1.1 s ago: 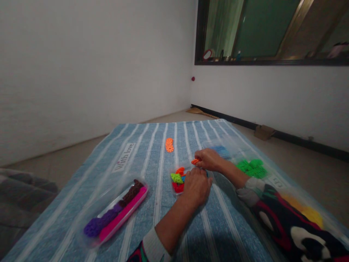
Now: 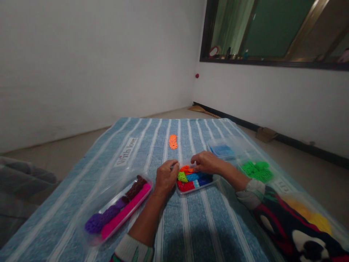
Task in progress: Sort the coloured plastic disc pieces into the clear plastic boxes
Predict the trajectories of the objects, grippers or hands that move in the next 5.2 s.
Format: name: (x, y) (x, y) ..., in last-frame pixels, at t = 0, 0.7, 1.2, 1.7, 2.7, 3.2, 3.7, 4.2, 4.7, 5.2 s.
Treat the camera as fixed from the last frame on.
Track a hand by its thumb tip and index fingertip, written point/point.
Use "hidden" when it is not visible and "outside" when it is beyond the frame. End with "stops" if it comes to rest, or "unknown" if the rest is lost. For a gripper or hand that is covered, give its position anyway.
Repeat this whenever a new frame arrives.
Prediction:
bunch of orange plastic discs: (173, 146) (173, 146) (171, 146) (175, 144) (199, 167) (200, 168) (200, 168) (200, 168) (200, 168) hidden
bunch of orange plastic discs: (173, 141) (173, 141) (173, 141) (173, 141) (173, 141) (173, 141) (173, 141) (170, 143) (181, 145) (191, 165)
left hand: (178, 163)/(180, 163) (176, 164)/(179, 170) stops
right hand: (194, 170)/(191, 165) (177, 145)/(177, 139) (172, 150)/(172, 145) (178, 148)/(179, 144) (200, 167)/(200, 165) (198, 161)/(195, 158) (179, 141)/(177, 137) (171, 147)/(173, 143) (181, 149)/(182, 146) (194, 167)/(192, 165)

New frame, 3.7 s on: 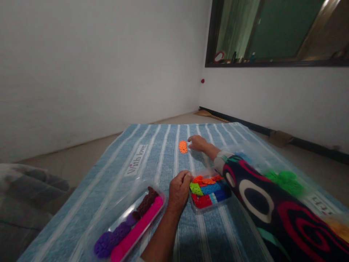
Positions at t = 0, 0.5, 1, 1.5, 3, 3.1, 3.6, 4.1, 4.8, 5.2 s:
bunch of orange plastic discs: (183, 149) (181, 149) (194, 151) (206, 175) hidden hidden hidden hidden hidden hidden
small stack of orange plastic discs: (183, 144) (183, 144) (183, 144) (183, 144) (183, 144) (183, 144) (182, 144) (200, 150) (215, 170) hidden
right hand: (190, 147)/(187, 142) (182, 153)/(183, 149) (193, 155)/(194, 152) (208, 176)/(207, 174) (195, 148)/(197, 148) (194, 144)/(195, 143) (180, 145)/(184, 144) (199, 153)/(201, 152) (217, 171)/(215, 169) (217, 169)/(215, 168)

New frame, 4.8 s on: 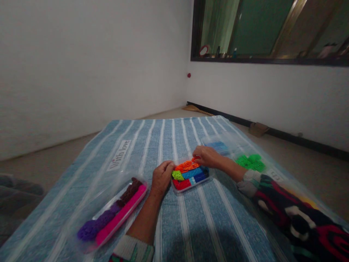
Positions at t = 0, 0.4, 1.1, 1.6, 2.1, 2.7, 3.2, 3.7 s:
right hand: (196, 160)/(195, 159) (197, 158)/(196, 158) (208, 170)/(206, 161) (210, 174)/(208, 163) (210, 178)/(209, 166) stops

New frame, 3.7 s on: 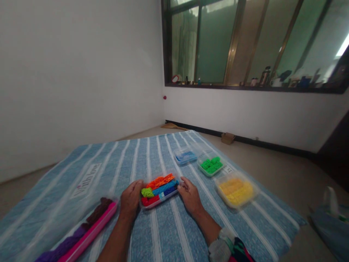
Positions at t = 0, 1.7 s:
right hand: (179, 187)/(179, 177) (199, 141)/(198, 142)

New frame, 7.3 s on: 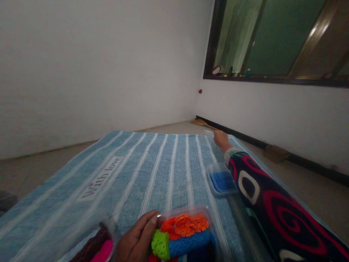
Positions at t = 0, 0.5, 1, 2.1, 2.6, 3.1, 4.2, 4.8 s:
clear plastic lid: (212, 137) (212, 148) (210, 147) (180, 197) (190, 223) (188, 233) (187, 234) (185, 237)
left hand: (158, 219)/(161, 217) (159, 218)/(162, 216) (157, 216)/(160, 215) (159, 219)/(165, 217) (156, 217)/(164, 216) (166, 222)/(164, 202) (166, 217)/(165, 209) (166, 220)/(163, 210)
right hand: (217, 136)/(214, 136) (219, 140)/(213, 142) (219, 143)/(212, 145) (203, 185)/(200, 183) (213, 210)/(212, 205) (217, 206)/(212, 194) (216, 219)/(215, 204) (216, 219)/(214, 203)

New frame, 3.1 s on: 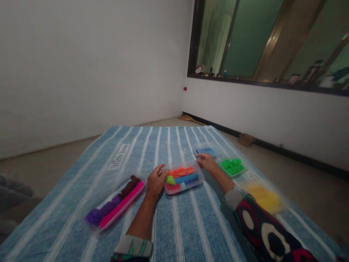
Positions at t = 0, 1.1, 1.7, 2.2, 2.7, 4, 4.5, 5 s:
right hand: (198, 162)/(195, 157) (197, 166)/(197, 162) (197, 166)/(196, 162) (200, 165)/(198, 162) (205, 162)/(199, 164) (202, 164)/(197, 165) stops

